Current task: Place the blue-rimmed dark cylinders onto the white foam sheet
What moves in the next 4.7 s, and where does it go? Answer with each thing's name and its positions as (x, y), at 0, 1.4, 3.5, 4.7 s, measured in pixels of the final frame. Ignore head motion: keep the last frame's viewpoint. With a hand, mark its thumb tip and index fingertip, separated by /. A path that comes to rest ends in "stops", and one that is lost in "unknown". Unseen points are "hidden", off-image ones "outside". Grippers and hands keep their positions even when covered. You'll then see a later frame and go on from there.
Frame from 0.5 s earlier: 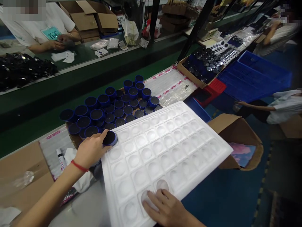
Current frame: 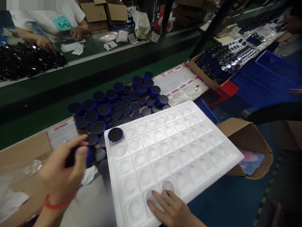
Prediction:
white foam sheet: (168, 159) (167, 157) (192, 143) (166, 150)
blue-rimmed dark cylinder: (116, 134) (116, 134) (108, 140) (122, 133)
blue-rimmed dark cylinder: (81, 157) (119, 151) hidden (148, 148)
left hand: (99, 149)/(99, 141) (126, 158)/(114, 144) (118, 144)/(103, 125) (151, 147)/(146, 138)
right hand: (158, 208)/(150, 201) (159, 206)/(151, 199) (253, 150)/(243, 145) (211, 157)/(205, 153)

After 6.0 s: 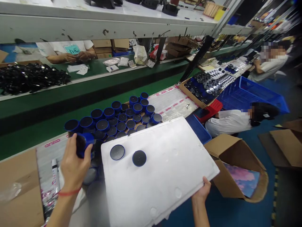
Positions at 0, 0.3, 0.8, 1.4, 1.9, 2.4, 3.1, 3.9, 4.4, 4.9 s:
white foam sheet: (158, 169) (158, 168) (158, 168) (156, 172) (154, 169) (157, 170) (153, 170) (155, 168) (152, 170) (149, 167)
blue-rimmed dark cylinder: (78, 146) (124, 180) (120, 176) stops
blue-rimmed dark cylinder: (87, 143) (141, 186) (139, 176) stops
blue-rimmed dark cylinder: hidden hidden hidden hidden (127, 129) (144, 141) stops
blue-rimmed dark cylinder: hidden hidden (102, 125) (110, 127) (136, 129) (156, 141) stops
blue-rimmed dark cylinder: hidden hidden hidden hidden hidden hidden (95, 122) (67, 141) (65, 138) hidden
left hand: (92, 146)/(78, 134) (131, 189)/(147, 178) (107, 131)/(102, 112) (112, 133)/(110, 121) (138, 136)/(136, 121) (132, 134)/(132, 117) (103, 121)/(96, 116) (83, 137)/(69, 130) (76, 138)/(54, 131) unknown

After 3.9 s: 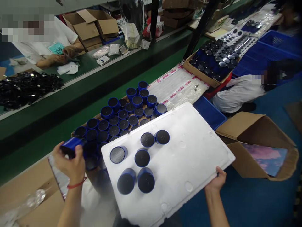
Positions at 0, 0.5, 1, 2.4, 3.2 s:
white foam sheet: (166, 161) (164, 163) (159, 161) (157, 156) hidden
blue-rimmed dark cylinder: (69, 150) (66, 148) hidden hidden (160, 166)
blue-rimmed dark cylinder: (77, 144) (74, 143) hidden (183, 168) (183, 168)
left hand: (83, 145)/(67, 140) (77, 146)/(52, 144) unknown
right hand: (223, 165)/(214, 161) (222, 164)/(214, 160) (219, 163)/(212, 159) (215, 163)/(207, 158) unknown

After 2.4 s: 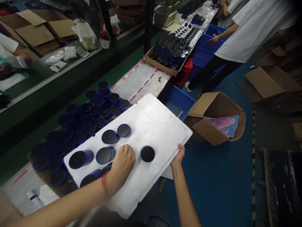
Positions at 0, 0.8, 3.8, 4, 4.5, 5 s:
white foam sheet: (132, 151) hidden (130, 149) (129, 146) (130, 144) (130, 143)
blue-rimmed dark cylinder: hidden hidden (113, 99) (110, 101) (160, 101) (159, 113)
left hand: (130, 157)/(129, 154) (84, 113)/(72, 106) (115, 105)/(114, 96) (114, 105)/(111, 97) (161, 108)/(162, 97) (159, 114)/(161, 106)

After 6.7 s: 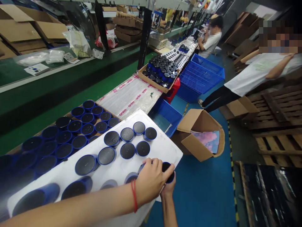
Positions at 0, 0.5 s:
blue-rimmed dark cylinder: (168, 172) (161, 165)
left hand: (163, 182)/(173, 165) (164, 178)/(163, 155)

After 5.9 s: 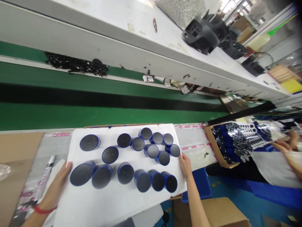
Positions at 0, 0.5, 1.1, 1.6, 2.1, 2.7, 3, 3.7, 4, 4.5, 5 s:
white foam sheet: (125, 172) (126, 178) stops
blue-rimmed dark cylinder: (89, 143) (89, 143) (89, 143) (89, 143) (95, 152) (94, 154) (93, 155) (93, 155) (93, 155) (96, 153) (97, 154)
blue-rimmed dark cylinder: (110, 154) (111, 156) (111, 156) (111, 156) (111, 156) (111, 156) (111, 156) (111, 156) (111, 156) (114, 158) (117, 157)
blue-rimmed dark cylinder: (82, 175) (81, 173) (87, 175) (82, 177) (84, 180) (84, 180) (84, 180) (84, 180) (87, 179) (93, 177) (98, 174)
blue-rimmed dark cylinder: (102, 177) (101, 175) (105, 176) (104, 177) (104, 180) (104, 180) (104, 180) (104, 180) (104, 180) (109, 180) (113, 181)
blue-rimmed dark cylinder: (138, 144) (137, 151) stops
blue-rimmed dark cylinder: (143, 182) (136, 187) (136, 187) (136, 187) (136, 187) (136, 187) (136, 187) (136, 187) (136, 187) (136, 175) (138, 176)
blue-rimmed dark cylinder: (146, 133) (147, 134) (147, 134) (147, 134) (147, 134) (144, 139) stops
blue-rimmed dark cylinder: (168, 139) (170, 148) stops
blue-rimmed dark cylinder: (175, 150) (175, 151) (175, 151) (175, 151) (170, 153) (172, 160) stops
blue-rimmed dark cylinder: (158, 181) (157, 180) (152, 178) (147, 170) (147, 170) (147, 170) (147, 170) (147, 170) (147, 170) (149, 169) (151, 168)
blue-rimmed dark cylinder: (171, 183) (170, 182) (165, 177) (161, 176) (162, 180) (162, 180) (162, 180) (162, 180) (162, 180) (162, 180) (165, 177)
right hand: (176, 151)/(175, 151) (185, 172)/(185, 161) (147, 189)/(156, 169) (151, 182)/(157, 165) (168, 145)/(170, 140) (152, 138)/(153, 136) (172, 137)/(171, 133) unknown

